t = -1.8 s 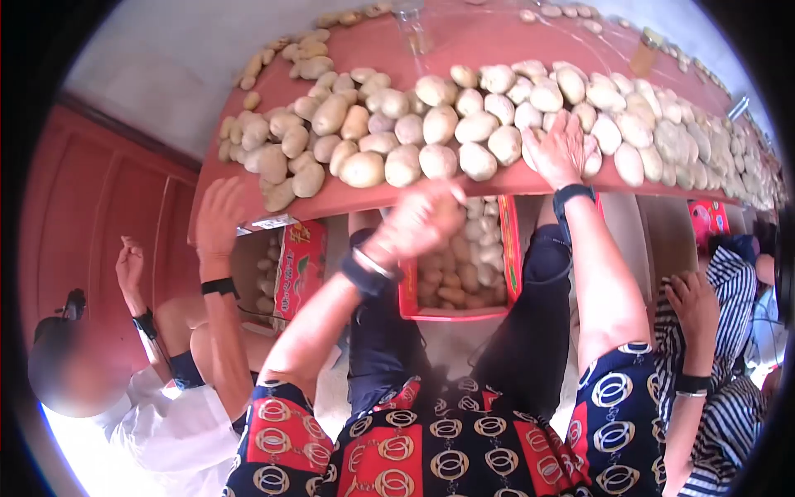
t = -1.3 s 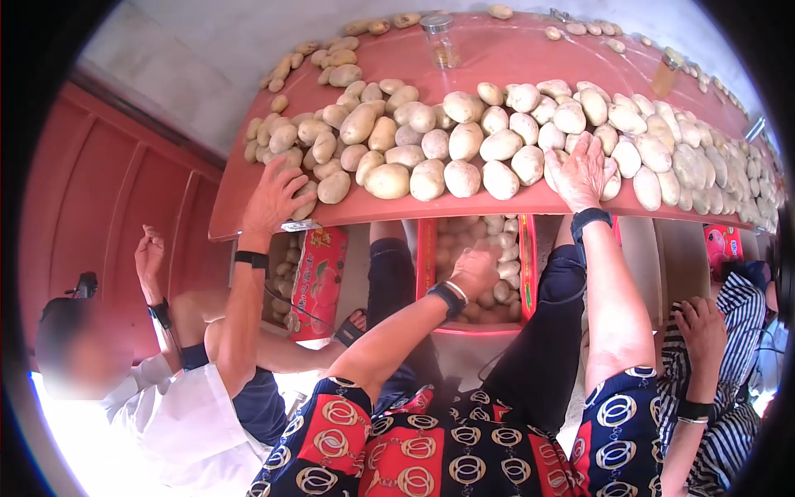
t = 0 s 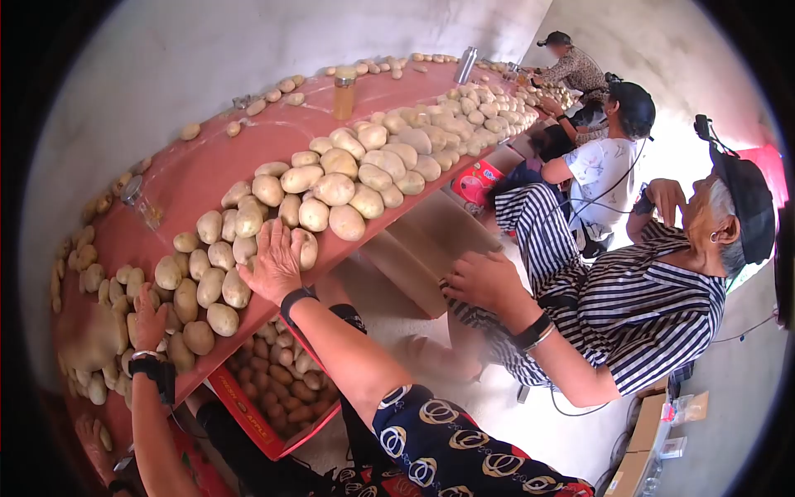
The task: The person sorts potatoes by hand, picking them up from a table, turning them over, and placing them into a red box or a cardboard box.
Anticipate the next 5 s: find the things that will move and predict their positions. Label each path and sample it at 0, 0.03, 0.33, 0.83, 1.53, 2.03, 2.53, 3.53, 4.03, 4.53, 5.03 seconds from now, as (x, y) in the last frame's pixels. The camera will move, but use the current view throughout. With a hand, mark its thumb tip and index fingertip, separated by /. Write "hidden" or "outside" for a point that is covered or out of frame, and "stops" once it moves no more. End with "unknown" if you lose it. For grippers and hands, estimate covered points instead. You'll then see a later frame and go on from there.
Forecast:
small yellowish potato: (150, 299) (150, 299) (147, 298) (137, 338) (156, 352) (156, 350) (160, 348) (136, 325) (146, 297) (143, 361) (142, 359)
left hand: (161, 308)/(147, 283) (161, 308)/(147, 282) (157, 306)/(146, 284) (145, 336)/(128, 327) (162, 347)/(142, 340) (164, 347)/(143, 343) (167, 346)/(143, 346) (138, 329)/(125, 325) (148, 302)/(134, 296) (151, 368)/(140, 357) (149, 365)/(140, 356)

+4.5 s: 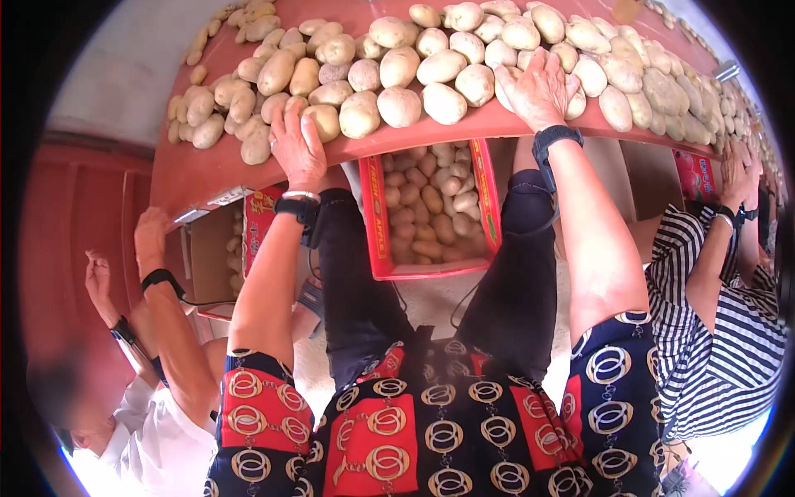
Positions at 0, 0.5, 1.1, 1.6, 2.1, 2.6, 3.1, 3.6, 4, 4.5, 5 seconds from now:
round pinkish potato: hidden hidden hidden hidden hidden (394, 216) (337, 79) (303, 64) (302, 77) stops
left hand: (307, 116)/(298, 101) (307, 112)/(298, 100) (301, 115)/(293, 99) (301, 119)/(292, 101) (300, 118)/(290, 98) (299, 119)/(289, 100) (299, 120)/(288, 101) (299, 119)/(288, 101) (299, 117)/(289, 99) (301, 116)/(291, 100) (300, 117)/(285, 88)
right hand: (497, 68)/(542, 49) (497, 69)/(542, 48) (417, 207)/(416, 201) (403, 228)/(407, 220) (401, 231)/(402, 224) (388, 219)/(389, 209) (337, 88)/(337, 60) (300, 70)/(303, 51) (340, 56)/(346, 52) (447, 177)/(448, 179) (453, 200)/(459, 186)

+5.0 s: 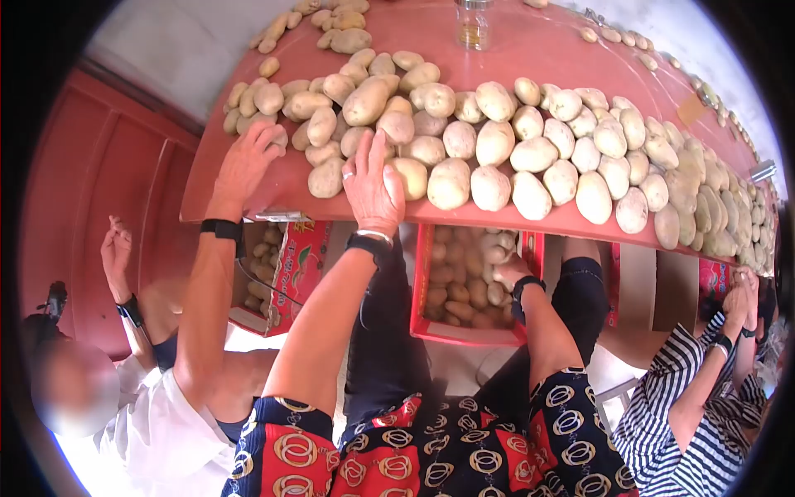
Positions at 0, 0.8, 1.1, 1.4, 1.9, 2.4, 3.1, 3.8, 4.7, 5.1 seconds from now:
pale oval potato: hidden hidden hidden (455, 268) (552, 136) (533, 125) (547, 121) stops
right hand: (495, 270)/(502, 256) (491, 270)/(513, 249) (470, 285)/(474, 278) (460, 281)/(460, 270) (551, 160)/(560, 116) (543, 130)/(533, 122) (535, 141)/(534, 111) (534, 131)/(526, 117) (525, 248)/(519, 238) (504, 248)/(515, 226)

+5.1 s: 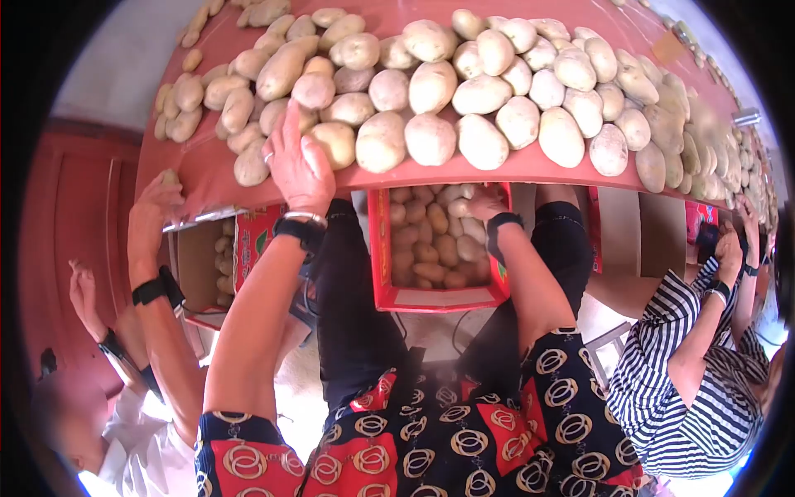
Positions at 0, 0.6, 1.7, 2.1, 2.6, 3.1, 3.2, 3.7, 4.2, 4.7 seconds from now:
plump yellow potato: hidden hidden (509, 264) (534, 278) (458, 345) (555, 393) (548, 435) (433, 313) (450, 282) (485, 290)
oblong yellow potato: hidden hidden (462, 287) (495, 311) (463, 386) (469, 391) (456, 395) (427, 357) (433, 332) (462, 336)
left hand: (310, 139)/(293, 102) (319, 135)/(295, 102) (308, 134)/(291, 100) (430, 253)/(428, 190) (442, 344)/(456, 285) (473, 364)/(495, 343) (448, 375)/(479, 332) (404, 324)/(432, 260) (437, 293)/(454, 244) (470, 295)/(481, 254)
right hand: (467, 200)/(478, 175) (453, 186)/(464, 176) (536, 268)/(471, 253) (562, 275)/(492, 269) (475, 414)/(449, 347) (554, 391)/(547, 378) (536, 448)/(530, 436) (435, 343)/(431, 302) (458, 302)/(445, 257) (499, 297)/(489, 262)

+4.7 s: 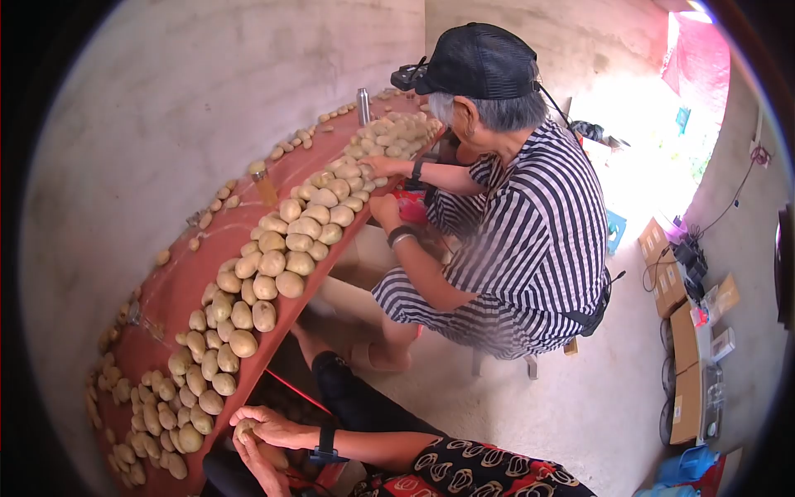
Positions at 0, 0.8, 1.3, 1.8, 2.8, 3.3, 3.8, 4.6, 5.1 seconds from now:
plump yellow potato: (246, 431) (252, 423) (251, 425) (253, 424) (251, 431) (248, 431) (235, 441) (222, 451) (223, 453)
oblong yellow potato: (273, 456) (274, 453) (273, 456) (274, 456) (268, 459) (265, 461) (249, 470) (245, 475) (243, 474)
left hand: (237, 436)/(241, 422) (248, 434)/(255, 427) (243, 436)/(251, 429) (251, 437)/(253, 430) (241, 439)/(244, 432) (246, 444)/(246, 438) (237, 455)/(231, 441) (227, 459)/(217, 442) (230, 458)/(215, 451)
right hand: (242, 428)/(232, 421) (242, 410)/(238, 412) (248, 435)/(240, 416) (249, 436)/(242, 418) (247, 441)/(241, 427) (245, 442)/(239, 427) (241, 457)/(223, 428) (233, 459)/(216, 439) (238, 453)/(220, 443)

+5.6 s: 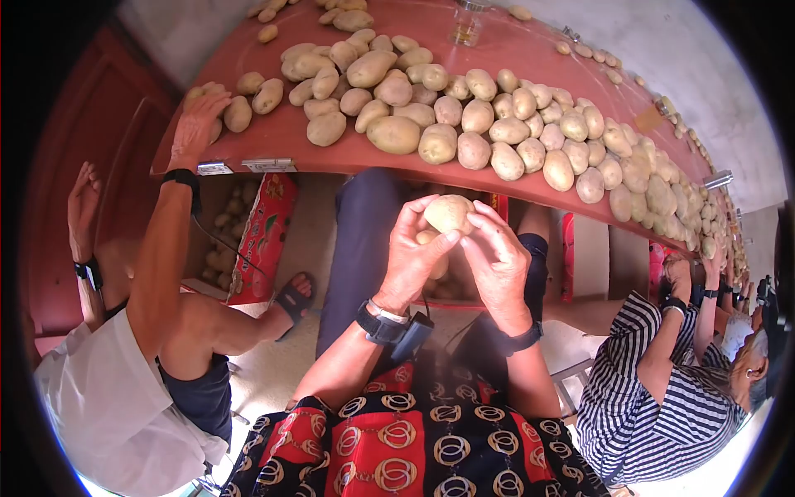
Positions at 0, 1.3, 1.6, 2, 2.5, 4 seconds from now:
plump yellow potato: (450, 215) (456, 220) (455, 218) (446, 218) (454, 221) (464, 233)
oblong yellow potato: (434, 256) (444, 264) (444, 263) (440, 268) (441, 266) (451, 277)
left hand: (458, 233)/(442, 197) (450, 226)/(450, 203) (450, 226)/(450, 202) (446, 238)/(441, 206) (443, 234)/(444, 207) (458, 241)/(464, 221)
right hand: (463, 239)/(472, 214) (495, 234)/(501, 225) (473, 242)/(485, 219) (470, 244)/(473, 231) (469, 245)/(482, 232) (568, 252)/(547, 264)

